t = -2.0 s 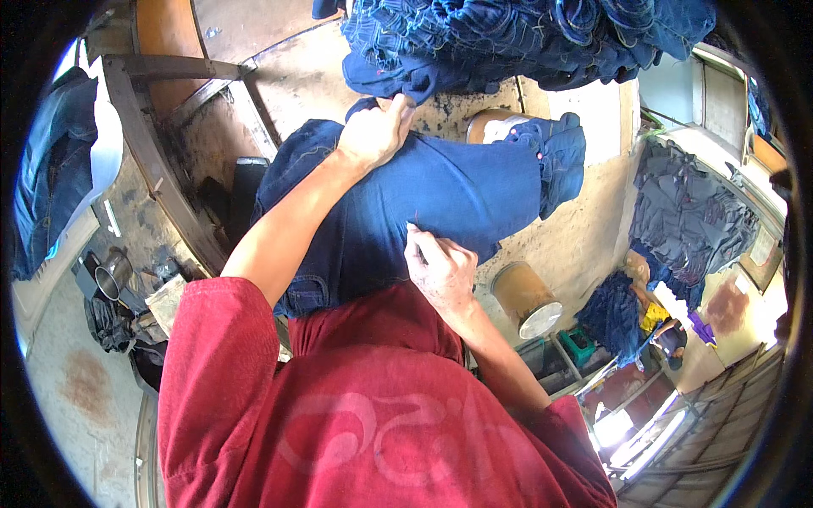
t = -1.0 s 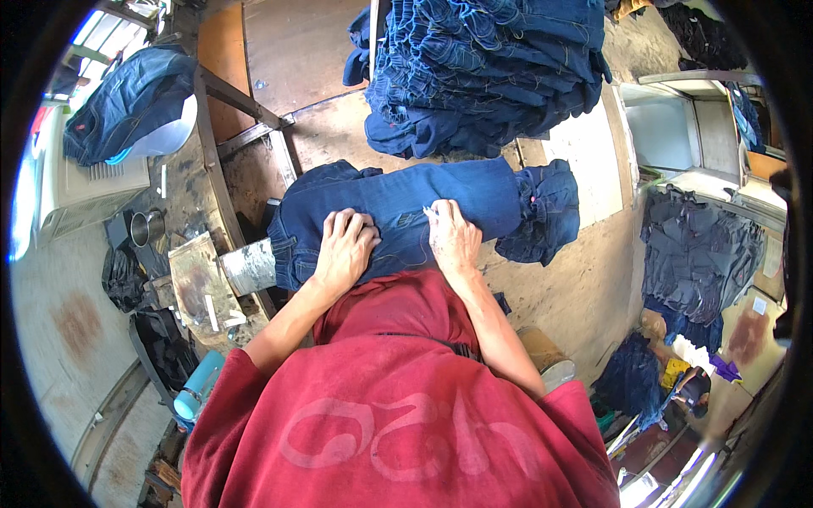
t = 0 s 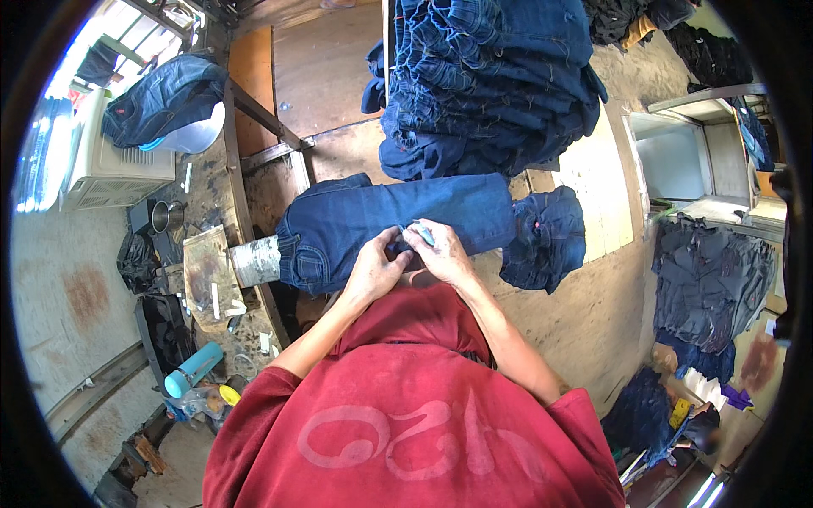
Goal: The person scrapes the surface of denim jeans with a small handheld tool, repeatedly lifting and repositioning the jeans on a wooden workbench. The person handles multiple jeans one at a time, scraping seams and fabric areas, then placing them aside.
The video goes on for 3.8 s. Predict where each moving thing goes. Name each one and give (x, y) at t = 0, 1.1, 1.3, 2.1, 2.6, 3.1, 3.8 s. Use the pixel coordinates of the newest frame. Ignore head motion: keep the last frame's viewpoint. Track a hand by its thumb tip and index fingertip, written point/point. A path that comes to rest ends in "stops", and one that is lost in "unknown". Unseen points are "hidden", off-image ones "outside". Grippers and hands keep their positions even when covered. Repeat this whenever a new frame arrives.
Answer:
small handheld scraping tool: (423, 232) (444, 241) (446, 246) (430, 249) (423, 252) (428, 245) (534, 239)
left hand: (409, 258)/(404, 233) (405, 258)/(406, 264) (401, 259)/(402, 267) (384, 281)/(393, 231) (382, 283)/(396, 232) (387, 281)/(396, 233) (287, 211)/(303, 207)
right hand: (405, 228)/(411, 230) (429, 238)/(441, 250) (430, 243)/(442, 252) (427, 251)/(434, 250) (421, 244)/(432, 248) (430, 240)/(439, 243) (517, 220)/(520, 227)

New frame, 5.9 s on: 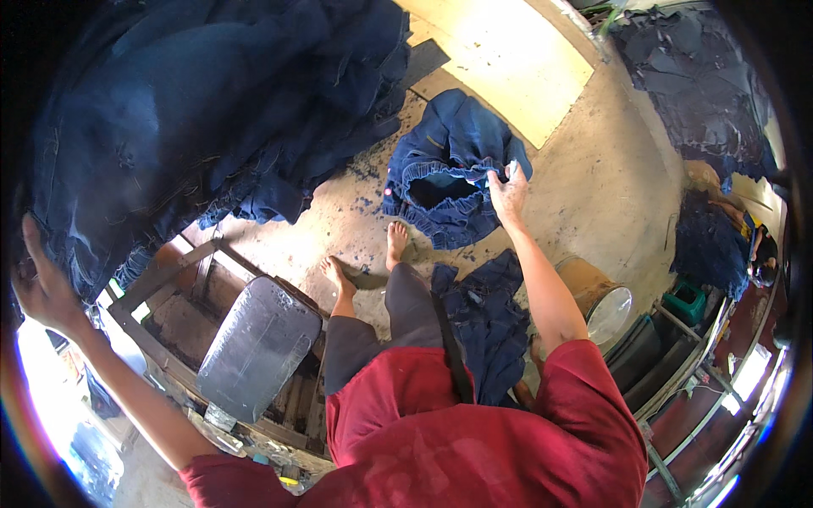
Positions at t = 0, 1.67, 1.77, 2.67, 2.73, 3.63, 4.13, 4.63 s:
small handheld scraping tool: (508, 170) (396, 236) (386, 247) (232, 424) (233, 418) (412, 226) (283, 342) (252, 320)
blue denim jeans: (165, 114) (111, 217) (111, 217) (111, 217) (111, 217) (111, 217) (111, 217) hidden
blue denim jeans with red patch: (451, 171) (268, 336) (273, 328) (232, 369) (234, 377) (226, 386) (262, 358) (245, 354)
right hand: (488, 170)/(503, 168) (405, 197)/(388, 203) (418, 169)/(405, 172) (198, 393)/(204, 405) (212, 402)/(208, 408) (323, 210)/(394, 243) (283, 346)/(283, 332) (256, 326)/(252, 322)

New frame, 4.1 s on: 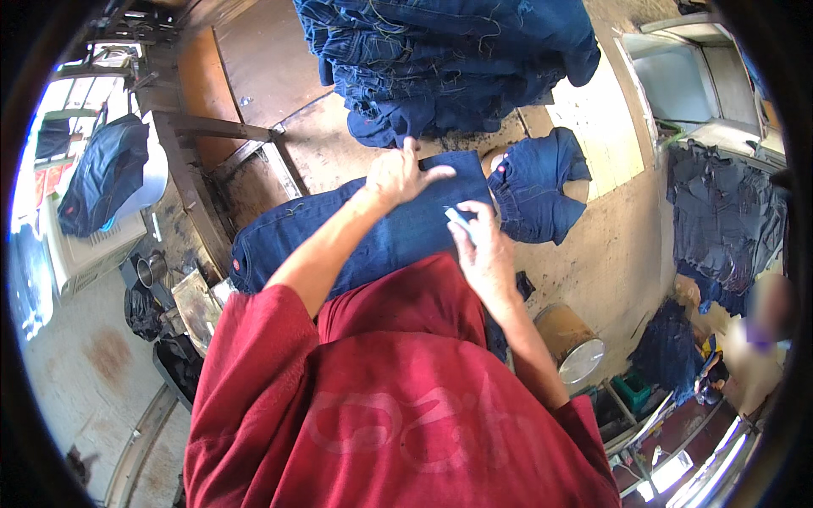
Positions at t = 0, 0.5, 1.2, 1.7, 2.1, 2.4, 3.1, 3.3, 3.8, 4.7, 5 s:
small handheld scraping tool: (457, 220) (403, 192) (406, 192) (415, 210) (409, 193) (416, 213) (414, 197) (417, 205) (430, 196) (525, 172) (446, 203)
blue denim jeans with red patch: (387, 235) (376, 228) (381, 229) (382, 230) (383, 227) (385, 229) (388, 230) (386, 230) (389, 229) (379, 226) (355, 232)
left hand: (450, 174)/(415, 140) (439, 139)/(427, 126) (433, 135)/(428, 121) (433, 135)/(428, 121) (432, 134)/(427, 120) (432, 136)/(426, 123) (433, 136)/(425, 123) (434, 137)/(428, 122) (436, 139)/(427, 126) (347, 245)/(329, 206) (331, 213)/(313, 193)
right hand: (456, 224)/(464, 211) (404, 200)/(404, 193) (409, 199)/(408, 195) (415, 218)/(415, 210) (408, 199)/(410, 200) (416, 213)/(416, 214) (415, 203)/(417, 206) (418, 208)/(419, 211) (435, 202)/(437, 200) (513, 166)/(514, 180) (445, 212)/(452, 203)

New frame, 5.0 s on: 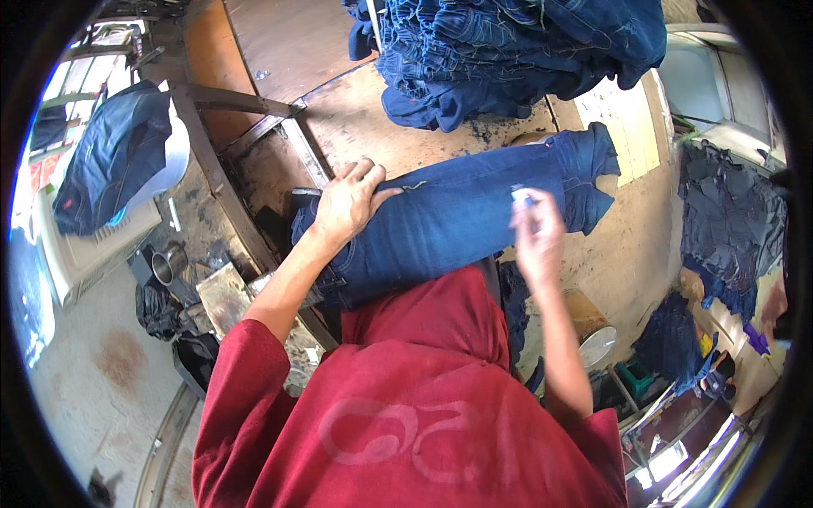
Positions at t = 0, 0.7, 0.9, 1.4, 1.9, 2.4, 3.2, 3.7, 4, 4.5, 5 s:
small handheld scraping tool: (521, 198) (394, 225) (394, 213) (399, 216) (402, 224) (402, 214) (404, 228) (407, 232) (408, 228) (410, 235) (412, 228)
left hand: (399, 201)/(377, 178) (390, 202)/(393, 185) (389, 201)/(392, 185) stops
right hand: (520, 207)/(526, 198) (395, 229)/(396, 230) (393, 221)/(396, 223) (401, 229)/(402, 227) (403, 230)/(404, 227) (402, 222)/(404, 224) (405, 237)/(405, 233) (408, 240)/(407, 237) (409, 237)/(410, 235) stops

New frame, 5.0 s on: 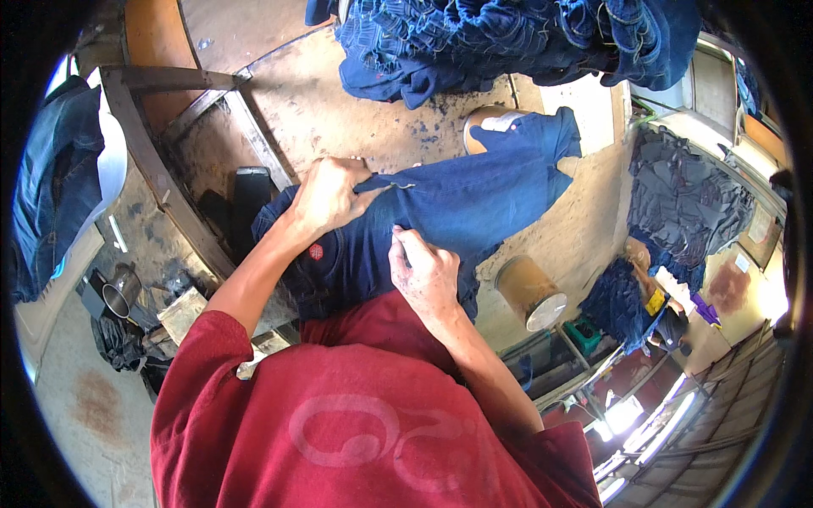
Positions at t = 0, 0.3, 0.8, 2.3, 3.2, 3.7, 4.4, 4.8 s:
small handheld scraping tool: (398, 232) (400, 231) (402, 236) (471, 306) (425, 338) (443, 318) (422, 327) (422, 332)
blue denim jeans with red patch: (426, 216) (426, 216) (428, 216) (423, 248) (425, 256) (421, 253) (420, 248) (419, 257)
left hand: (377, 191)/(366, 183) (377, 190)/(365, 183) (375, 190)/(366, 183) (374, 324)/(374, 293) (373, 334)/(374, 308) (369, 328)/(368, 302) (372, 333)/(374, 303) (373, 335)/(374, 306)
right hand: (400, 243)/(401, 243) (402, 243)/(404, 242) (401, 242)/(404, 240) (475, 312)/(476, 306) (429, 337)/(436, 333) (435, 320)/(445, 317) (419, 328)/(430, 325) (425, 330)/(432, 321)

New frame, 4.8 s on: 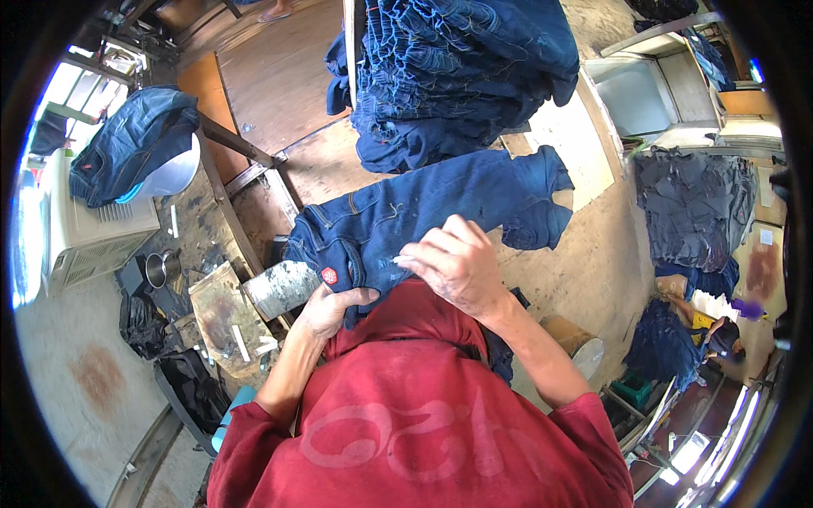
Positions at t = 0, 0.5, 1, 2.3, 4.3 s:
small handheld scraping tool: (404, 260) (397, 259) (427, 176) (503, 209) (487, 226)
blue denim jeans with red patch: (404, 221) (390, 226) (390, 228) (423, 217) (416, 219)
left hand: (371, 298)/(373, 271) (363, 297)/(364, 267) (335, 274)/(319, 262) (477, 231)/(470, 229) (462, 259)/(461, 205)
right hand: (406, 257)/(411, 249) (398, 256)/(400, 245) (428, 189)/(436, 182) (489, 206)/(497, 215) (488, 233)/(492, 232)

